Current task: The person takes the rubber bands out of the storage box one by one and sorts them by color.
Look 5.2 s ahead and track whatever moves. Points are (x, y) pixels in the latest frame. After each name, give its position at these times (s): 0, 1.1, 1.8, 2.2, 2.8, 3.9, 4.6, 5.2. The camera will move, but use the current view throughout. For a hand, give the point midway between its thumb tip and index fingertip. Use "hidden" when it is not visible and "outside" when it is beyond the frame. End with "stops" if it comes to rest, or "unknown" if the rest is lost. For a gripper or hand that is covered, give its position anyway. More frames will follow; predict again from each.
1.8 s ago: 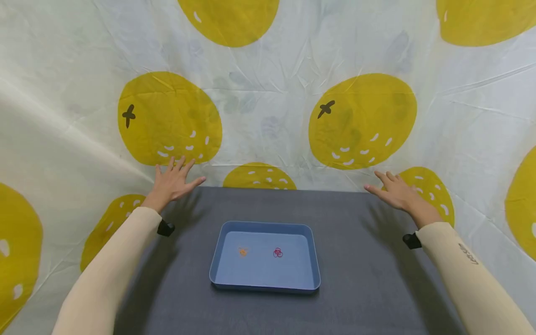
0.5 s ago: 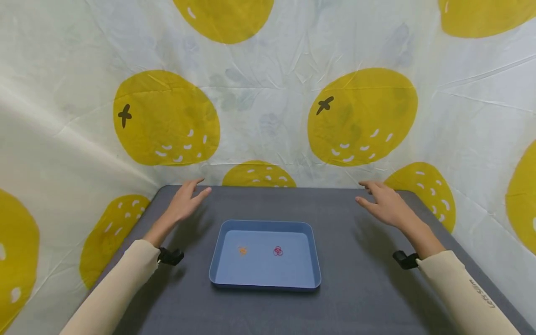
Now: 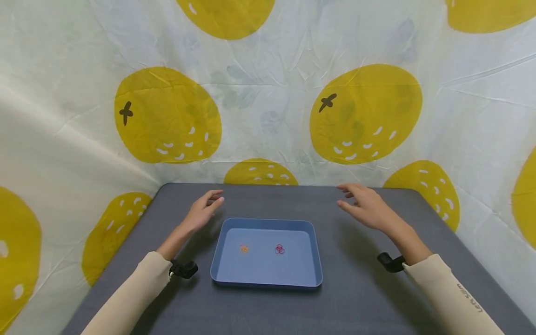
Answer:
left hand: (227, 196) (239, 215) stops
right hand: (344, 197) (297, 214) (282, 217) (276, 219) (273, 219) (260, 221) (249, 236) (245, 236)

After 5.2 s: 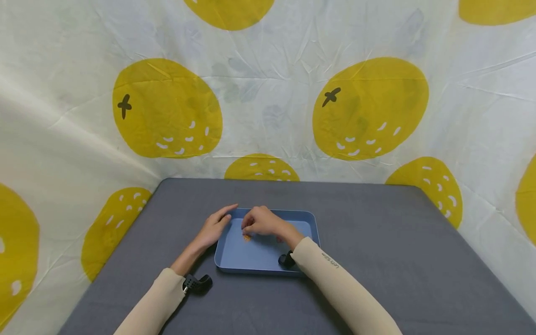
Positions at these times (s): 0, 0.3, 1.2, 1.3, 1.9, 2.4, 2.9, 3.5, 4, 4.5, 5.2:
orange rubber band: hidden hidden (248, 230) (251, 226) (289, 207) (324, 211) (342, 210) (341, 222) stops
right hand: (246, 232) (247, 233) (254, 228) (256, 225) (294, 207) (329, 210) (349, 210) (349, 220) (346, 223) (347, 223) (350, 215)

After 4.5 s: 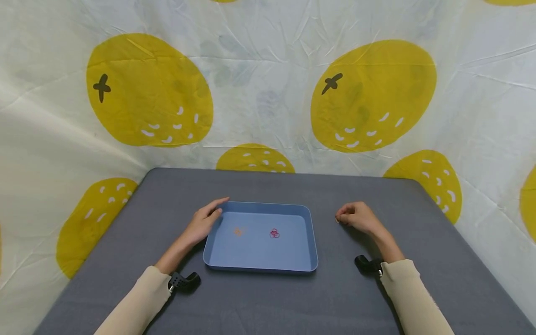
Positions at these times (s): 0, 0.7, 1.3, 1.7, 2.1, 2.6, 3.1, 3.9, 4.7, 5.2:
right hand: (344, 219) (348, 211) (333, 205) (313, 198) (287, 199) (256, 205) (248, 218) (248, 230) stops

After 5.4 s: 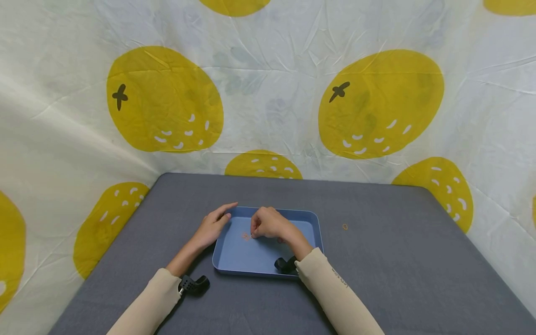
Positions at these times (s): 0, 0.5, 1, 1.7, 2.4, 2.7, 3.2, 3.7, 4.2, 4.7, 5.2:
orange rubber band: (252, 236) (253, 234) (255, 226) (267, 219) (299, 213) (310, 215) (332, 215) (345, 215) (349, 222) (353, 227) (352, 227)
right hand: (257, 236) (258, 234) (260, 226) (273, 220) (307, 214) (319, 215) (342, 216) (353, 216) (358, 219) (360, 227) (359, 228)

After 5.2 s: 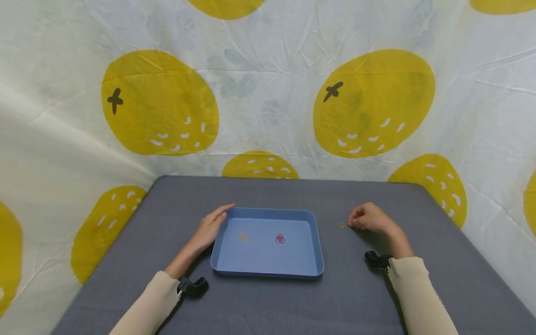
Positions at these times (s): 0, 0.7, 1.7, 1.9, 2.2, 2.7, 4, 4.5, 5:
right hand: (356, 226) (357, 226) (348, 212) (345, 210) (340, 210) (319, 210) (253, 217) (247, 228) (247, 234)

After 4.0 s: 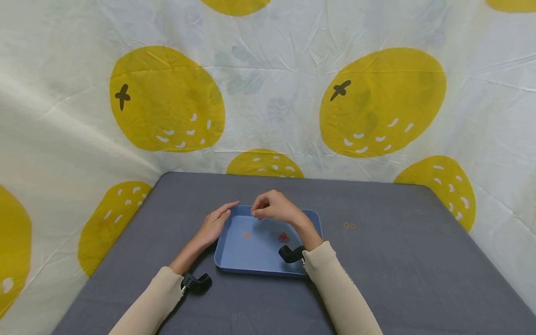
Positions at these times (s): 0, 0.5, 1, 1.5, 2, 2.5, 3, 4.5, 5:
orange rubber band: hidden hidden hidden hidden (248, 234) (245, 231) (247, 223) (286, 209) (314, 208)
right hand: (257, 215) (251, 226) (251, 232) (252, 234) (252, 232) (251, 228) (253, 224) (292, 211) (322, 209)

